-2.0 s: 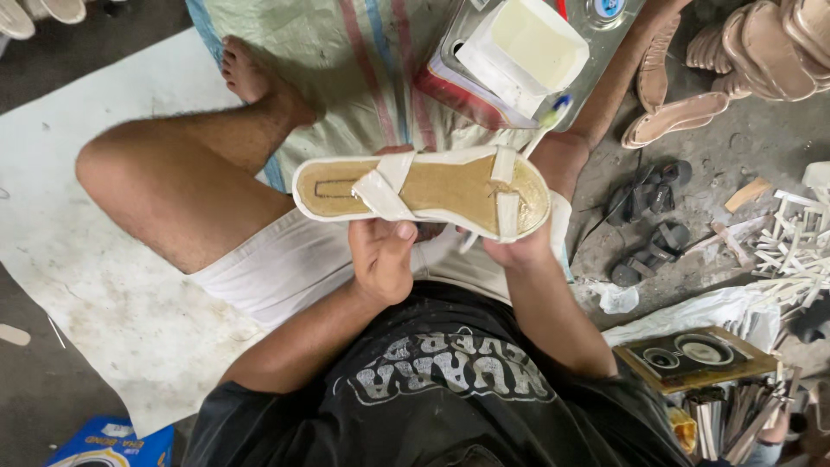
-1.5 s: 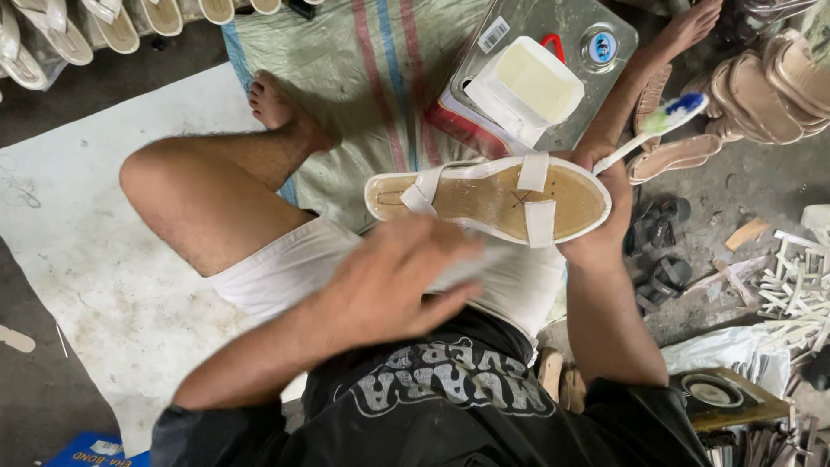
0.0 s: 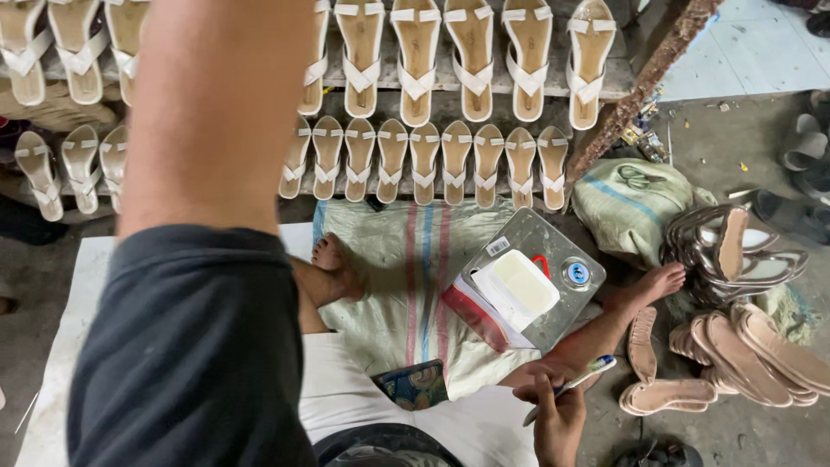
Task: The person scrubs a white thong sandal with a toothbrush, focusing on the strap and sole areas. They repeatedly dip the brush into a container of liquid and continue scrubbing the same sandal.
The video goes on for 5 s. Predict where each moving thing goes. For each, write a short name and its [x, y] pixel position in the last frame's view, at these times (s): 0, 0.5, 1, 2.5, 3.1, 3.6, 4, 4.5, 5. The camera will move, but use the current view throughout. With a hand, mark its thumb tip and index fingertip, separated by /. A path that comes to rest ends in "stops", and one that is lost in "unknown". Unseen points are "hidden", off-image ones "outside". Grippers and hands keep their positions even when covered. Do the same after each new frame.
white and blue toothbrush: [571, 384] [554, 362] [514, 336] [567, 318] [488, 341] [489, 340] [495, 348] [494, 354] [484, 349]
white thong sandal: hidden hidden hidden [432, 306] [450, 307] [457, 325] [456, 325] [451, 304] [455, 326]
right hand: [543, 375]/[543, 373] [525, 361]/[533, 364] [485, 339]/[495, 340] [571, 321]/[567, 313] [488, 348]/[490, 336] [492, 348]/[495, 335] [496, 353]/[499, 342] [502, 361]/[503, 350] [488, 354]/[492, 344]

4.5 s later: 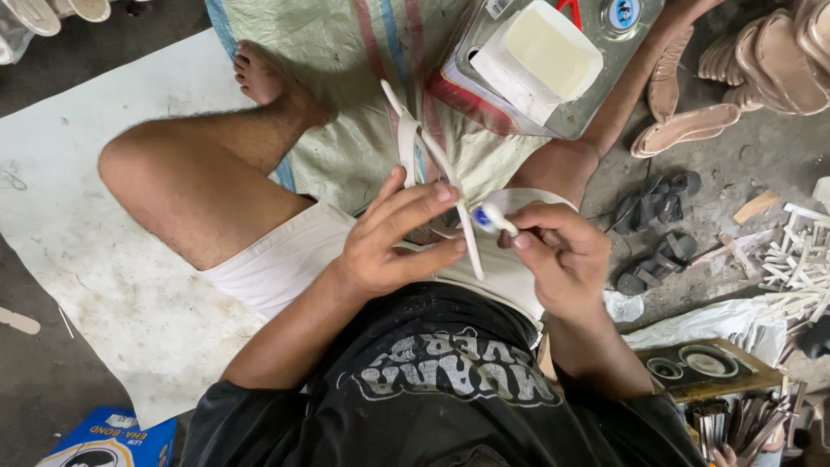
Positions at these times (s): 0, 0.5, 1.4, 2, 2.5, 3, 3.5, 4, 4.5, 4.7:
white and blue toothbrush: [510, 228] [496, 227] [512, 223] [516, 229] [515, 236] [529, 232] [532, 252] [545, 226] [519, 212] [544, 144]
white thong sandal: [441, 175] [452, 214] [464, 234] [469, 262] [475, 260] [473, 249] [463, 244] [419, 201] [423, 130] [415, 133]
left hand: [456, 250]/[461, 243] [460, 258]/[443, 228] [460, 288]/[455, 198] [450, 278]/[456, 183] [437, 249]/[448, 171] [444, 247]/[436, 164] [420, 239]/[423, 155] [368, 211]/[364, 122] [426, 210]/[439, 187] [411, 182]/[431, 154]
right hand: [521, 235]/[521, 221] [502, 232]/[506, 219] [517, 223]/[521, 213] [522, 223]/[527, 214] [520, 226]/[526, 217] [545, 224]/[545, 220] [535, 237]/[537, 230] [526, 242]/[523, 217] [491, 237]/[482, 217] [545, 161]/[544, 144]

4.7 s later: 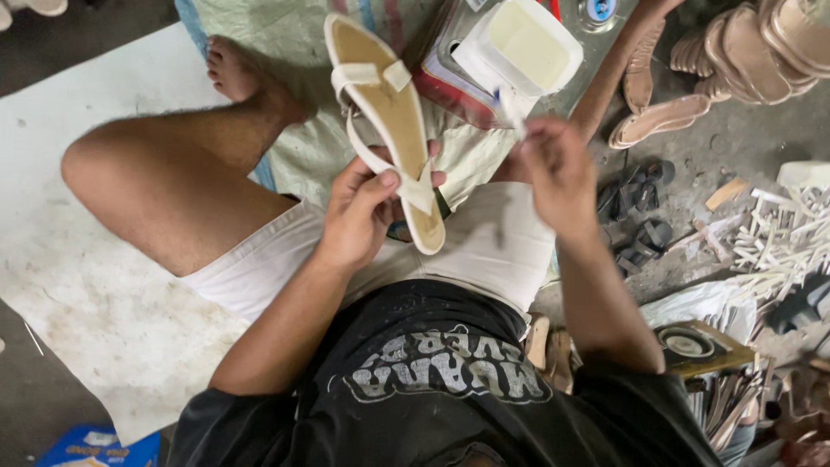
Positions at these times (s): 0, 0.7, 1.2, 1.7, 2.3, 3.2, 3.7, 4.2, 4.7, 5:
white and blue toothbrush: [523, 132] [537, 148] [495, 178] [489, 205] [489, 212] [491, 223] [496, 233] [511, 256] [548, 195] [551, 134]
white thong sandal: [392, 127] [413, 161] [449, 189] [419, 157] [401, 154] [388, 150] [362, 147] [380, 143] [449, 147] [461, 154]
left hand: [391, 177]/[410, 148] [402, 202]/[426, 186] [431, 242]/[453, 226] [422, 230]/[436, 219] [420, 233]/[429, 220] [414, 227]/[427, 210] [411, 224]/[419, 187] [390, 194]/[414, 185] [449, 224]/[435, 194] [452, 200]/[428, 167]
right hand: [525, 149]/[523, 133] [549, 152]/[546, 136] [497, 178]/[499, 167] [493, 207]/[496, 195] [495, 215]/[498, 203] [501, 222]/[502, 211] [505, 233]/[506, 222] [508, 258]/[514, 240] [506, 188]/[525, 181] [548, 156]/[553, 136]

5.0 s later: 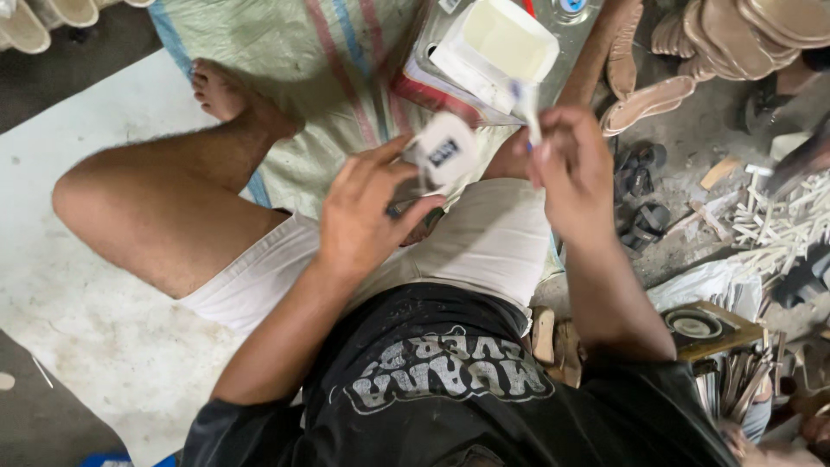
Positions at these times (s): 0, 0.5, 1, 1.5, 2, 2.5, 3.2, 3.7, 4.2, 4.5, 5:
white and blue toothbrush: [533, 127] [552, 61] [461, 231] [463, 237] [470, 234] [486, 169] [491, 193] [493, 198] [484, 200] [487, 213] [469, 243]
white thong sandal: [444, 153] [392, 169] [403, 164] [402, 167] [412, 182] [419, 236] [418, 246] [414, 246] [411, 246] [415, 242] [407, 231]
left hand: [438, 200]/[411, 168] [406, 195]/[362, 161] [405, 216]/[389, 222] [414, 212]/[391, 210] [418, 218]/[385, 184] [403, 254]/[415, 184] [404, 255]/[421, 176] [403, 253]/[419, 174] [396, 250]/[414, 173] [395, 250]/[412, 175] [380, 241]/[391, 168]
right hand: [532, 150]/[535, 130] [559, 84]/[556, 71] [469, 229]/[461, 214] [466, 241]/[463, 226] [471, 236]/[471, 226] [490, 177]/[494, 160] [495, 191]/[501, 186] [497, 196]/[503, 187] [489, 200]/[494, 191] [489, 211]/[493, 200] [479, 235]/[478, 229]

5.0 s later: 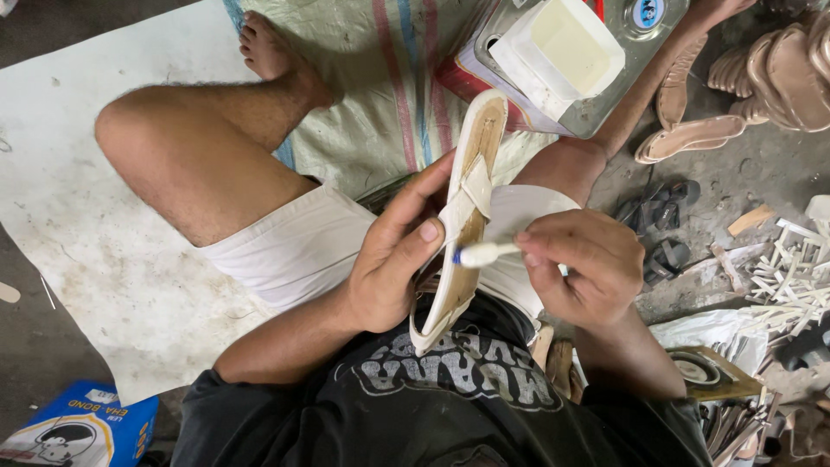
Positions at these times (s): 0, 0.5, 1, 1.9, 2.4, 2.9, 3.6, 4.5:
white and blue toothbrush: [516, 248] [498, 266] [543, 191] [512, 193] [482, 242] [490, 243] [493, 268] [655, 118]
white thong sandal: [462, 226] [453, 224] [415, 177] [457, 191] [437, 173] [442, 180] [435, 174] [497, 170]
left hand: [436, 231]/[454, 161] [423, 222]/[444, 152] [401, 213]/[378, 140] [423, 184]/[446, 195] [407, 170]/[436, 172] [414, 170]/[439, 178] [400, 157]/[430, 169] [465, 292]/[464, 261]
right hand: [528, 241]/[529, 235] [507, 257]/[509, 250] [554, 192]/[557, 174] [519, 201]/[520, 188] [487, 240]/[489, 234] [496, 236]/[498, 233] [513, 276]/[514, 264] [554, 189]/[587, 146]

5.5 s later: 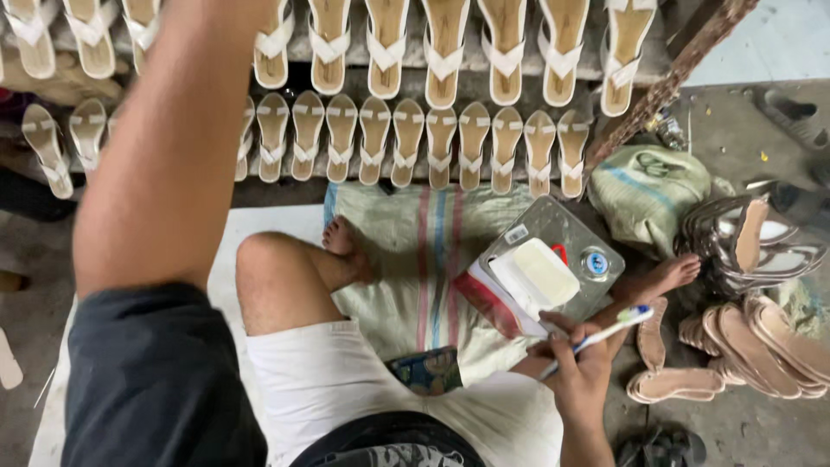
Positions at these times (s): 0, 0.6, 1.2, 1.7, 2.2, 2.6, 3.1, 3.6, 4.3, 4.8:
white and blue toothbrush: [594, 339] [602, 350] [579, 331] [524, 282] [537, 301] [565, 245] [550, 286] [488, 311] stops
white thong sandal: hidden hidden hidden [462, 240] [447, 287] [437, 301] [443, 285] [447, 277] [456, 293] [456, 301]
right hand: [558, 334]/[572, 337] [572, 341]/[586, 348] [549, 324]/[560, 328] [473, 299]/[496, 298] [512, 325]/[514, 319] [568, 249]/[565, 241] [553, 294]/[549, 282] [493, 317]/[494, 304] stops

